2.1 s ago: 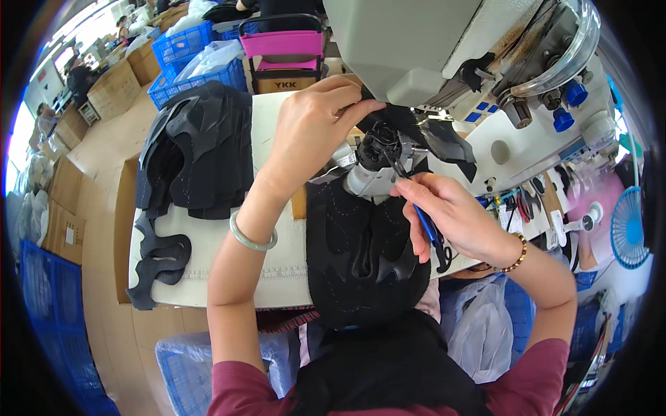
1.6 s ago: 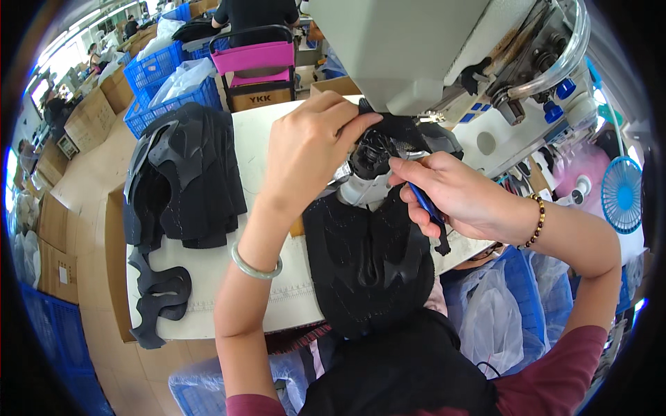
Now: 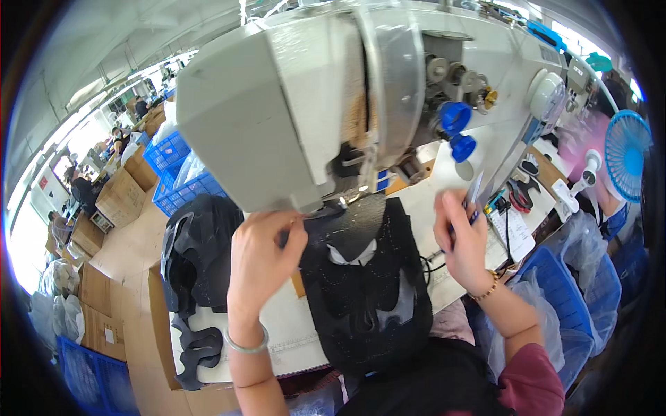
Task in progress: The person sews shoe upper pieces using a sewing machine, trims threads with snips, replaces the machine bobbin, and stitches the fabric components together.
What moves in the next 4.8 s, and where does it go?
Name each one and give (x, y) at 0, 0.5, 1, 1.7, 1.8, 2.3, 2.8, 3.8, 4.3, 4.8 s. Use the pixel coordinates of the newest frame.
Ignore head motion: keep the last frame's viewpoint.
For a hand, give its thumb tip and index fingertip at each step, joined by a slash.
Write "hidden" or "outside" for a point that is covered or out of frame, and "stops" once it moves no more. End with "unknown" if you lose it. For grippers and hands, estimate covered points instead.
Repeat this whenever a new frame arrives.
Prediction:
blue-handled thread snips: (470, 206) (462, 176) (451, 142) (374, 256) (368, 257) (369, 253) (384, 237) (360, 267) (366, 309) (363, 329)
black shoe upper: (343, 224) (349, 237) (361, 255) (336, 259) (330, 261) (328, 261) (333, 262) (335, 286) (307, 315) (296, 319)
left hand: (304, 232)/(306, 222) (344, 226)/(327, 211) (334, 269)/(311, 278) (352, 272)/(345, 281) (354, 273)/(349, 281) (360, 274)/(355, 280) (362, 277)/(356, 280) (343, 294)/(340, 287) (330, 346)/(329, 335) (328, 360)/(328, 352)
right hand: (434, 203)/(432, 214) (448, 117)/(430, 121) (447, 112)/(410, 121) (371, 270)/(378, 248) (365, 270)/(373, 249) (369, 267)/(375, 248) (371, 257)/(381, 229) (367, 266)/(364, 263) (363, 337)/(354, 305) (360, 355)/(349, 324)

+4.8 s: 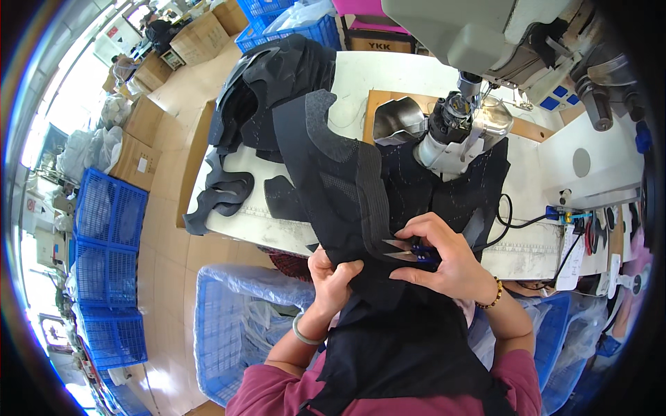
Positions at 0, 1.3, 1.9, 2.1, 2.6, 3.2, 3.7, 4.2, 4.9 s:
blue-handled thread snips: (415, 252) (402, 221) (571, 188) (565, 126) hidden hidden hidden (503, 110) (517, 124)
black shoe upper: (349, 200) (340, 203) (289, 163) (305, 168) (305, 153) stops
left hand: (355, 264)/(362, 255) (323, 215)/(325, 199) (234, 138)/(231, 125) (276, 148)/(270, 131) (259, 140)/(241, 109) (394, 223)/(414, 225) (423, 253)/(436, 252) (453, 113)/(441, 96) (454, 111)/(446, 91)
right hand: (394, 278)/(404, 236) (378, 236)/(381, 224) (574, 185)/(560, 156) (584, 136)/(557, 108) (506, 104)/(504, 96) (505, 87)/(501, 80) (504, 78)/(497, 71) (506, 107)/(500, 97) (520, 149)/(524, 102)

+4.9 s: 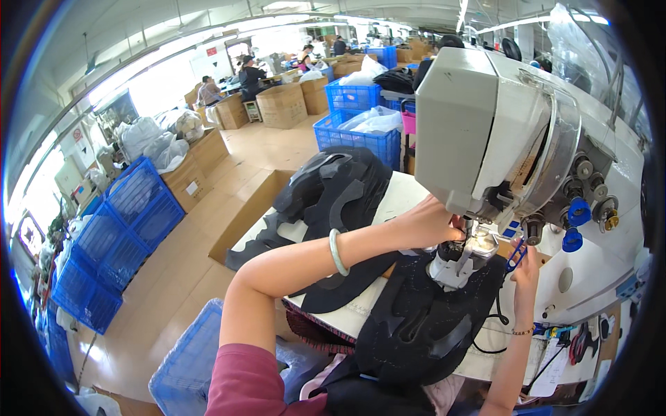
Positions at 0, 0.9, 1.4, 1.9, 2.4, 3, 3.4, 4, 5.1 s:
blue-handled thread snips: (516, 253) (523, 315) (470, 307) (469, 324) (478, 319) (461, 332) (458, 327) (456, 329) (487, 312)
gold bobbin with black thread: hidden (418, 267) (438, 297) (455, 304) (466, 299) (442, 316) (437, 322) (439, 300) (429, 303)
small metal bobbin case: hidden (420, 267) (436, 298) (442, 312) (426, 313) (437, 316) (435, 321) (441, 298) (433, 302)
left hand: (458, 238)/(457, 223) (413, 264)/(418, 242) (430, 301)/(436, 277) (437, 302)/(449, 303) (427, 309)/(429, 305) (435, 309)/(446, 305) (437, 313)/(441, 314) (433, 303)/(440, 292) (422, 304)/(428, 293)
right hand: (514, 273)/(526, 234) (503, 289)/(505, 279) (440, 307)/(435, 295) (447, 317)/(457, 295) (456, 310)/(470, 289) (456, 331)/(443, 307) (444, 331)/(435, 311) (434, 321)/(446, 310) (470, 301)/(468, 303)

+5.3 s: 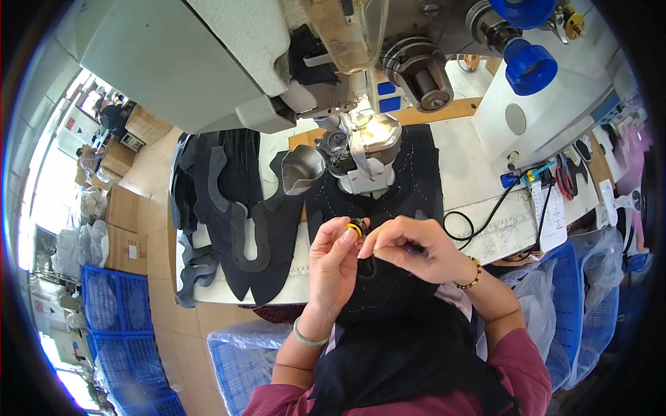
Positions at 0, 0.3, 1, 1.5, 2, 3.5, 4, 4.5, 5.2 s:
blue-handled thread snips: (414, 248) (403, 253) (423, 241) (395, 241) (402, 191) (389, 189) (392, 186) (389, 186) (391, 179)
gold bobbin with black thread: (354, 229) (354, 228) (351, 241) (352, 240) (344, 211) (344, 137) (341, 138) (339, 138) hidden
small metal bobbin case: (358, 225) (358, 224) (355, 239) (350, 237) (344, 213) (342, 143) stops
left hand: (346, 234)/(341, 218) (345, 233)/(344, 215) (346, 244)/(356, 230) (338, 228)/(354, 211) (338, 218)/(332, 205) (339, 132)/(342, 129) (334, 132)/(330, 132) stops
right hand: (385, 256)/(383, 245) (391, 249)/(385, 235) (406, 253)/(395, 243) (379, 234)/(357, 229) (365, 209)/(356, 204) (373, 168)/(360, 155) (374, 164)/(365, 152) (366, 164)/(361, 152) (377, 169)/(361, 152)

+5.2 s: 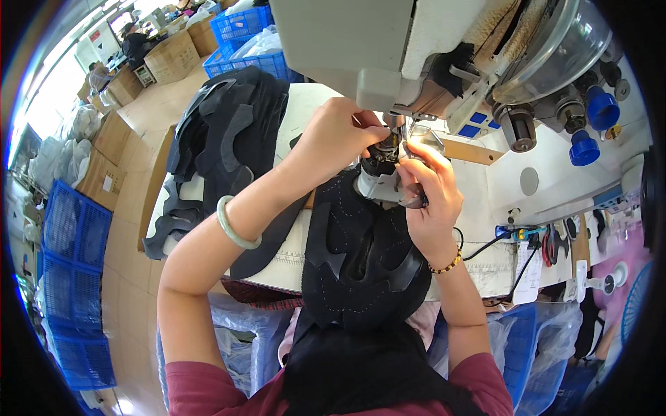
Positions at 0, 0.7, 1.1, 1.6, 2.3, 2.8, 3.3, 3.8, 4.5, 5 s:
blue-handled thread snips: (417, 197) (421, 229) (419, 236) (440, 215) (427, 158) (436, 149) (450, 166) (444, 202) (406, 201) (438, 208)
hinged metal bobbin cover: (348, 156) (348, 156) (334, 147) (380, 148) stops
left hand: (383, 135)/(377, 131) (354, 120)/(345, 111) (309, 114)/(329, 127) (382, 189)/(396, 178) (386, 190)/(391, 176) (386, 190)/(393, 177) (388, 195)/(397, 183) (381, 211)/(386, 201) (361, 210)/(365, 204) (375, 247)/(384, 239)
right hand: (406, 183)/(402, 162) (405, 193)/(411, 188) (399, 202)/(407, 198) (407, 195)/(428, 182) (426, 172)/(436, 162) (437, 175)/(446, 158) (450, 182)/(461, 158) (421, 215)/(435, 181) (410, 201)/(418, 176) (426, 213)/(438, 190)

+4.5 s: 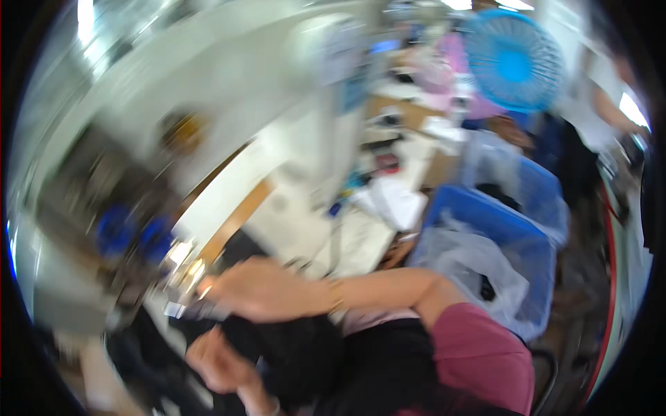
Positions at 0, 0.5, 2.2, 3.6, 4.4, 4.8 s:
blue-handled thread snips: (221, 308) (247, 282) (340, 249) stops
black shoe upper: (166, 383) (166, 383) (188, 393) (192, 390) (167, 380) (167, 394)
left hand: (217, 333)/(214, 329) (254, 340)/(243, 335) (178, 404)/(172, 395) (198, 403)/(184, 397) (200, 382)/(185, 381) (202, 385)/(208, 374)
right hand: (228, 300)/(210, 286) (249, 291)/(229, 278) (247, 367)/(238, 364) (236, 351)/(238, 336) (261, 384)/(213, 366) (232, 360)/(207, 356)

